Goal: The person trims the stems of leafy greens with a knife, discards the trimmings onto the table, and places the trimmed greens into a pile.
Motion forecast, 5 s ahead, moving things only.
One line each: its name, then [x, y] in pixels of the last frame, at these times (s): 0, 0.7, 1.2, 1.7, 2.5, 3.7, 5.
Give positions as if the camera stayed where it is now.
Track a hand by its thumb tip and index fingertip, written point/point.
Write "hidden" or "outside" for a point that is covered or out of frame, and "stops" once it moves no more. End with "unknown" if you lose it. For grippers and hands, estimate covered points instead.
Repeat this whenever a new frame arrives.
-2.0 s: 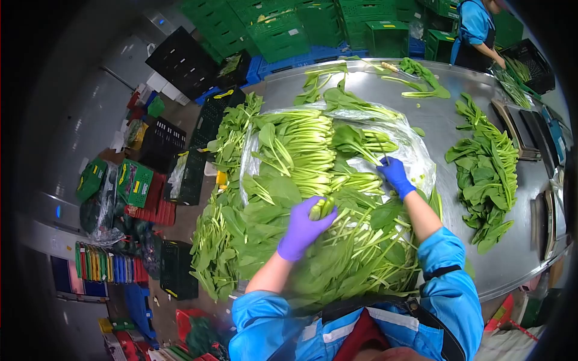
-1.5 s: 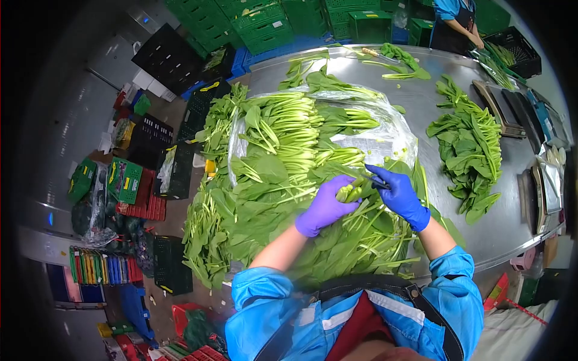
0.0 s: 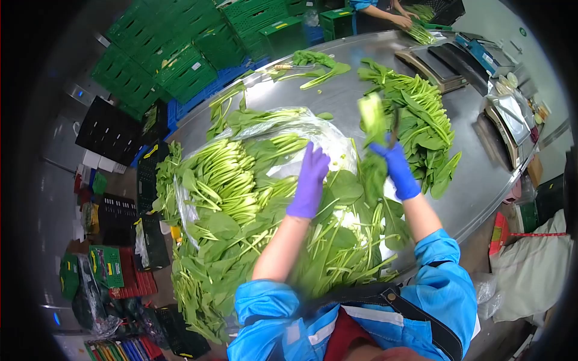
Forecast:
curved dark knife: [395, 129] hidden hidden hidden hidden [220, 155] [344, 260]
bunch of leafy greens: [373, 140] [416, 124] [419, 135] stops
heap of loose leaf trimmings: [339, 248] [339, 248] [285, 273] [211, 312] [197, 276] [196, 298] [196, 298]
large armful of leafy greens: [226, 194] [226, 194] [226, 194] [226, 194] [226, 194] [185, 171] [239, 278]
left hand: [326, 163]/[315, 145] [373, 270]/[377, 238] [358, 272]/[362, 262] [262, 295]/[262, 287] [205, 282]/[198, 278] [198, 194]/[177, 176] [277, 285]/[264, 260]
right hand: [371, 147]/[372, 138] [427, 112]/[426, 110] [367, 166]/[367, 153] [347, 220]/[352, 212] [256, 227]/[256, 218] [221, 167]/[209, 155] [337, 274]/[337, 267]

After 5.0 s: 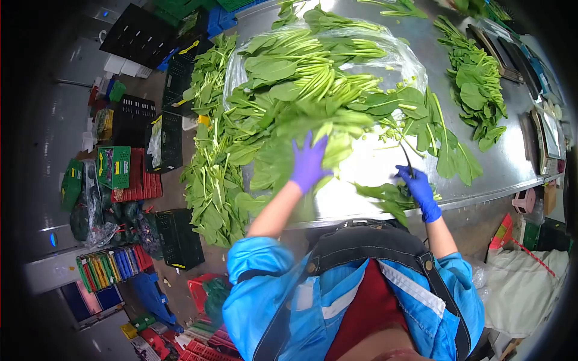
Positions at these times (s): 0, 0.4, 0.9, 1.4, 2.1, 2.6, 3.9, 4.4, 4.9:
curved dark knife: [408, 162] [386, 162] [378, 177] [386, 171] [375, 157] [390, 159] [372, 129] [375, 134] [380, 162]
bunch of leafy greens: hidden hidden [343, 168] [346, 173] [349, 179] [332, 157] [318, 184] [346, 167] [337, 162]
left hand: [332, 174]/[327, 141] [345, 182]/[348, 173] [348, 173]/[350, 159] [352, 182]/[348, 167] [360, 185]/[358, 179] [349, 153]/[341, 139] [331, 182]/[332, 165] [343, 174]/[342, 159] [348, 169]/[343, 150]
right hand: [400, 174]/[398, 169] [379, 163]/[378, 156] [374, 181]/[368, 170] [383, 176]/[378, 163] [363, 179]/[362, 175] [386, 164]/[384, 149] [357, 142]/[359, 137] [363, 150]/[360, 144] [376, 162]/[373, 151]

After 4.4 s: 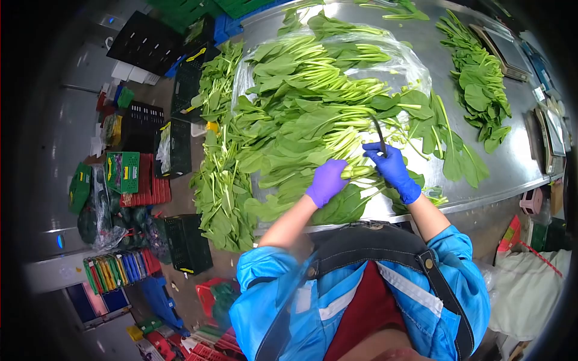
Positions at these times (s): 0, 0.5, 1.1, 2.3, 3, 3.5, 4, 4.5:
curved dark knife: [380, 138] [386, 166] [378, 179] [364, 170] [387, 168] [376, 168] [376, 167] [386, 184]
bunch of leafy greens: [352, 171] [345, 171] [356, 204] [354, 198] [343, 203] [321, 202] [353, 197] [334, 201]
left hand: [349, 178]/[349, 163] [354, 173]/[348, 154] [364, 202]/[368, 181] [359, 203]/[359, 188] [343, 211]/[342, 197] [324, 206]/[332, 184] [350, 202]/[360, 183] [340, 205]/[345, 186]
right hand: [368, 154]/[366, 149] [381, 166]/[379, 155] [365, 199]/[361, 179] [381, 179]/[369, 157] [368, 194]/[368, 186] [371, 170]/[374, 162] [370, 192]/[369, 182] [383, 187]/[378, 179]

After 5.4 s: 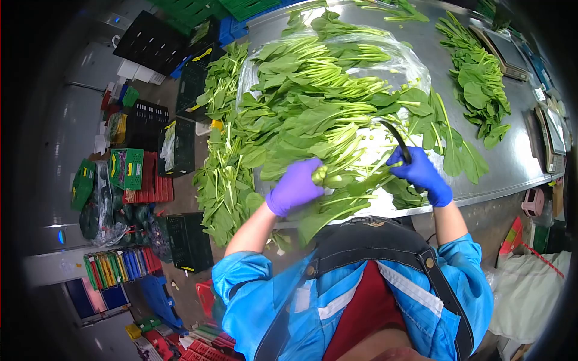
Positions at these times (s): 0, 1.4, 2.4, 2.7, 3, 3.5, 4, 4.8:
curved dark knife: [399, 142] [476, 72] [390, 160] [374, 147] [391, 141] [378, 163] [389, 153] [403, 143]
bunch of leafy greens: [323, 178] [478, 84] [482, 93] stops
bunch of leafy greens: hidden hidden [340, 175] [329, 170] [343, 145] [353, 160] [356, 165] [345, 140]
left hand: [321, 188]/[322, 173] [358, 155]/[359, 147] [339, 150]/[342, 147] [347, 139]/[347, 138] [355, 150]/[354, 140] [362, 168]/[357, 155] [366, 177]/[360, 167] [352, 140]/[347, 130]
right hand: [392, 170]/[391, 163] [468, 69]/[475, 67] [377, 173]/[375, 163] [359, 161]/[356, 146] [381, 153]/[378, 148] [378, 168]/[374, 155] [373, 172]/[370, 167] [390, 155]/[384, 154]

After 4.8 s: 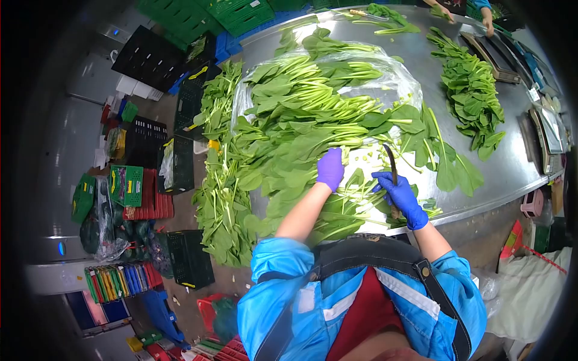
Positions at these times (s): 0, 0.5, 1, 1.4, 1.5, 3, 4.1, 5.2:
curved dark knife: [393, 166] [376, 184] [403, 171] [399, 169] hidden [379, 175] [352, 185] [380, 145]
bunch of leafy greens: [338, 162] [341, 193] [349, 188] [318, 187] [316, 174] [346, 202] [328, 201] [315, 157]
left hand: [345, 163]/[339, 153] [347, 195]/[343, 181] [356, 193]/[352, 177] [336, 188]/[331, 181] [327, 180]/[320, 174] [356, 213]/[358, 206] [330, 211]/[331, 194] [283, 134]/[287, 112]
right hand: [380, 179]/[374, 177] [377, 188]/[374, 178] [386, 191]/[388, 191] [391, 187]/[390, 176] [402, 179]/[405, 164] [361, 198]/[359, 192] [356, 191]/[353, 179] [365, 159]/[365, 131]

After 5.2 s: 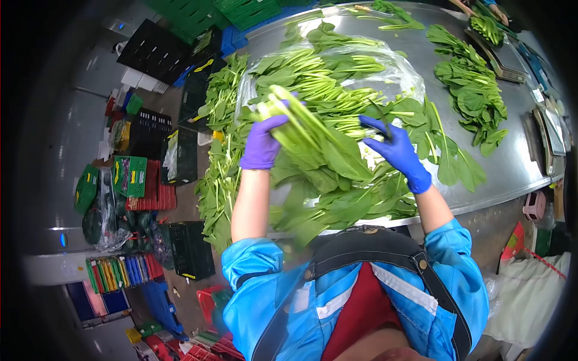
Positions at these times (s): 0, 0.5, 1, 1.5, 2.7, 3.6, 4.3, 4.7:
curved dark knife: [379, 131] [439, 101] [420, 129] [401, 152] [389, 179] [382, 170] [358, 161] [360, 156]
bunch of leafy greens: [312, 135] [426, 112] [468, 84] [470, 93] stops
left hand: [284, 118]/[288, 98] [385, 77]/[383, 74] [351, 160]/[350, 155] [346, 159]/[342, 147] [338, 169]/[337, 162] [344, 173]/[342, 160] [342, 189]/[336, 174] [338, 185]/[334, 176]
right hand: [364, 144]/[365, 117] [419, 112]/[417, 102] [458, 71]/[472, 72] [392, 162]/[389, 155] [383, 180]/[380, 174] [374, 172]/[374, 164] [347, 183]/[346, 174] [347, 172]/[347, 173]

